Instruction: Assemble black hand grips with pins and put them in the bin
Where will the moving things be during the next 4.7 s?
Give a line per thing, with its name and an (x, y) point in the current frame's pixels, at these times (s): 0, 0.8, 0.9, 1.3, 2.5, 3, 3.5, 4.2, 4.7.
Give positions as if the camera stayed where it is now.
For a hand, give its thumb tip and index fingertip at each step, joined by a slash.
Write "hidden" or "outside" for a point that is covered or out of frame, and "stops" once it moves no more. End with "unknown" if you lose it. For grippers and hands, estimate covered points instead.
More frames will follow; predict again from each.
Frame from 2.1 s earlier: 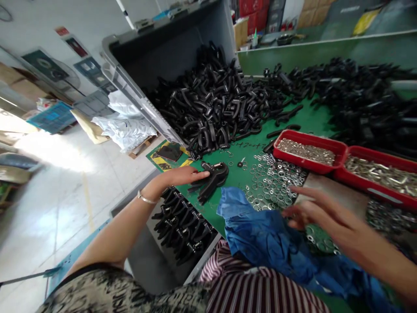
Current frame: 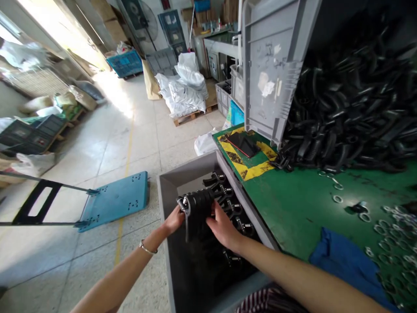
stack of assembled black hand grips: (197, 211) (204, 193) (205, 190) (210, 185) hidden hidden hidden hidden hidden
right hand: (208, 214)/(206, 200) (211, 209)/(206, 211) (207, 224)/(202, 221) (326, 302)/(307, 269) unknown

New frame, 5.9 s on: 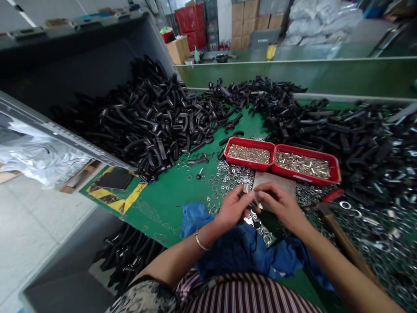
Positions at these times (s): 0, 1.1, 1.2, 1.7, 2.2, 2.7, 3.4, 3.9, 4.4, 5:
metal spring: (251, 195) (255, 188) (264, 190) (264, 196) (280, 196) (260, 184) (258, 185) (268, 196) (259, 192) (259, 197)
black grip handle with pivot head: hidden (262, 202) (273, 202) (275, 209) (289, 208) (272, 197) (268, 202) (273, 206) (269, 203) (274, 210)
screw with black knob: hidden hidden hidden hidden hidden (295, 192) (278, 205) (280, 205) (276, 205) (280, 211)
left hand: (254, 192)/(253, 196) (267, 188)/(266, 191) (275, 191)/(275, 194) (283, 200)/(284, 202) (300, 201)/(297, 208) (276, 185)/(276, 190) (272, 189)/(272, 195) (281, 194)/(277, 197) (272, 191)/(273, 193) (275, 202)/(276, 205)
right hand: (258, 194)/(254, 193) (271, 197)/(266, 197) (276, 205)/(275, 200) (313, 221)/(306, 209) unknown

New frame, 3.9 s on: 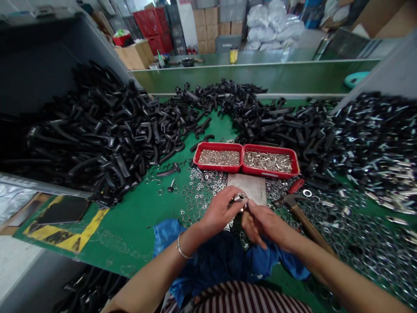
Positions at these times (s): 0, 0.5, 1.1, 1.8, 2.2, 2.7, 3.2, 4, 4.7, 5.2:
metal spring: (238, 198) (231, 196) (230, 201) (233, 206) (243, 198) (252, 190) (252, 190) hidden hidden (267, 205)
black grip handle with pivot head: (242, 209) (238, 207) (242, 214) (246, 223) (243, 197) (238, 193) (238, 193) (242, 194) (243, 195) (248, 210)
screw with black knob: (247, 207) (244, 208) (247, 214) (253, 223) hidden hidden hidden hidden hidden hidden
wooden-handled hammer: (311, 230) (311, 230) (311, 230) (311, 230) (311, 230) (315, 234) (317, 239) (295, 219) (289, 212) (287, 201)
left hand: (246, 197)/(244, 200) (237, 195)/(239, 196) (240, 206)/(242, 209) (248, 208)/(247, 211) (257, 192)/(253, 187) (256, 160)/(257, 160) (258, 156)/(259, 157) (246, 184)/(242, 186) (249, 208)/(245, 178) (210, 170)/(210, 158)
right hand: (246, 203)/(241, 223) (241, 209)/(242, 217) (244, 216)/(246, 230) (249, 225)/(254, 234) (271, 232)/(267, 231) (302, 222)/(299, 213) (299, 220)/(297, 208) (281, 211)/(277, 202) (278, 203)/(275, 194) (263, 211)/(261, 203)

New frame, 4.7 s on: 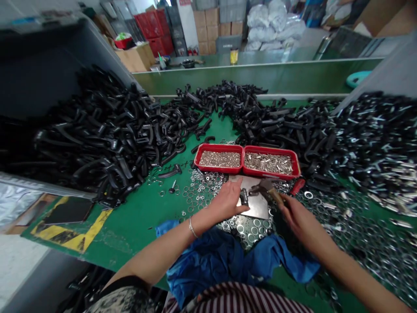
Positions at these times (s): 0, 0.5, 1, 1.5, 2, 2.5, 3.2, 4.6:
metal spring: hidden (267, 208) (264, 201) (255, 198) hidden hidden hidden hidden
black grip handle with pivot head: (243, 197) (248, 213) (246, 208) (246, 218) (261, 226) (267, 225) (258, 228) (241, 201)
black hooked grip handle: hidden hidden (196, 142) (205, 196) (239, 210) (245, 212) (254, 214) (247, 203)
wooden-handled hammer: (290, 215) (305, 228) stops
left hand: (249, 210)/(245, 180) (210, 173)/(210, 161) (197, 142)/(197, 140) (211, 182)/(212, 181) (247, 195)/(249, 210) unknown
right hand: (279, 206)/(275, 196) (263, 214)/(261, 206) (263, 203)/(258, 197) (257, 196)/(248, 202) (262, 201)/(261, 203) (267, 199)/(266, 201) (257, 218)/(251, 221) (262, 160)/(263, 161)

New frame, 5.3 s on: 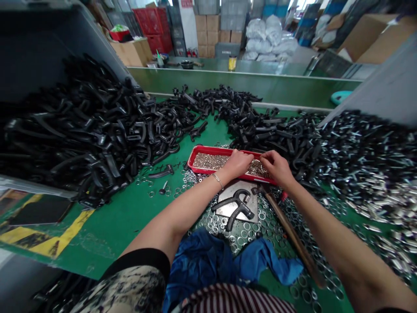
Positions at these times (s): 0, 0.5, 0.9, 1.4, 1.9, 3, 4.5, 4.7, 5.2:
black grip handle with pivot head: (233, 203) (233, 203) (241, 209) (241, 209) (243, 210) (234, 203) (227, 202) (225, 206) (225, 207)
wooden-handled hammer: (288, 228) (288, 228) (288, 228) (286, 220) (290, 223) (294, 268) stops
red-handled tool: (284, 196) (284, 196) (284, 196) (284, 196) (284, 196) (291, 188) (246, 184) (270, 178) (262, 202)
small metal pin: (259, 161) (253, 192) (247, 194) hidden hidden hidden hidden hidden hidden
small metal pin: hidden (233, 178) (238, 197) hidden hidden hidden hidden hidden hidden
left hand: (250, 161)/(249, 162) (232, 179)/(230, 177) (239, 195)/(236, 198) (242, 198)/(237, 199) (244, 216)/(243, 201) (237, 209)/(234, 194) (233, 206)/(229, 194) (235, 210)/(228, 194) (204, 160)/(205, 160)
right hand: (262, 160)/(260, 159) (254, 190)/(255, 193) (249, 193)/(251, 195) (274, 207)/(281, 208) (275, 213)/(273, 208) (287, 189)/(292, 194) (238, 184)/(236, 186) (263, 179)/(258, 185) (233, 168)/(235, 171)

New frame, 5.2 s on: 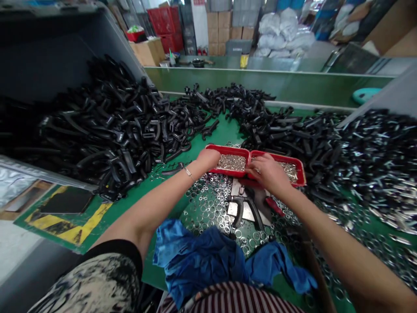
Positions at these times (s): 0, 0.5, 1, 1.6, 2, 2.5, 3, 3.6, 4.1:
wooden-handled hammer: (313, 265) (313, 265) (313, 265) (313, 265) (313, 265) (313, 265) (313, 265) (326, 263) (279, 222)
left hand: (216, 160)/(217, 160) (237, 181)/(236, 181) (245, 198)/(242, 198) (242, 201)/(243, 194) (218, 161)/(220, 161) (220, 160)/(223, 161) (218, 159)/(220, 160) (217, 157)/(220, 158) (220, 168)/(224, 166)
right hand: (248, 169)/(249, 173) (235, 163)/(236, 162) (235, 164)/(234, 164) (241, 162)/(240, 162) (253, 198)/(255, 198) (246, 200)/(245, 200) (250, 203)/(246, 199) (320, 265)/(334, 269) (273, 222)/(277, 224)

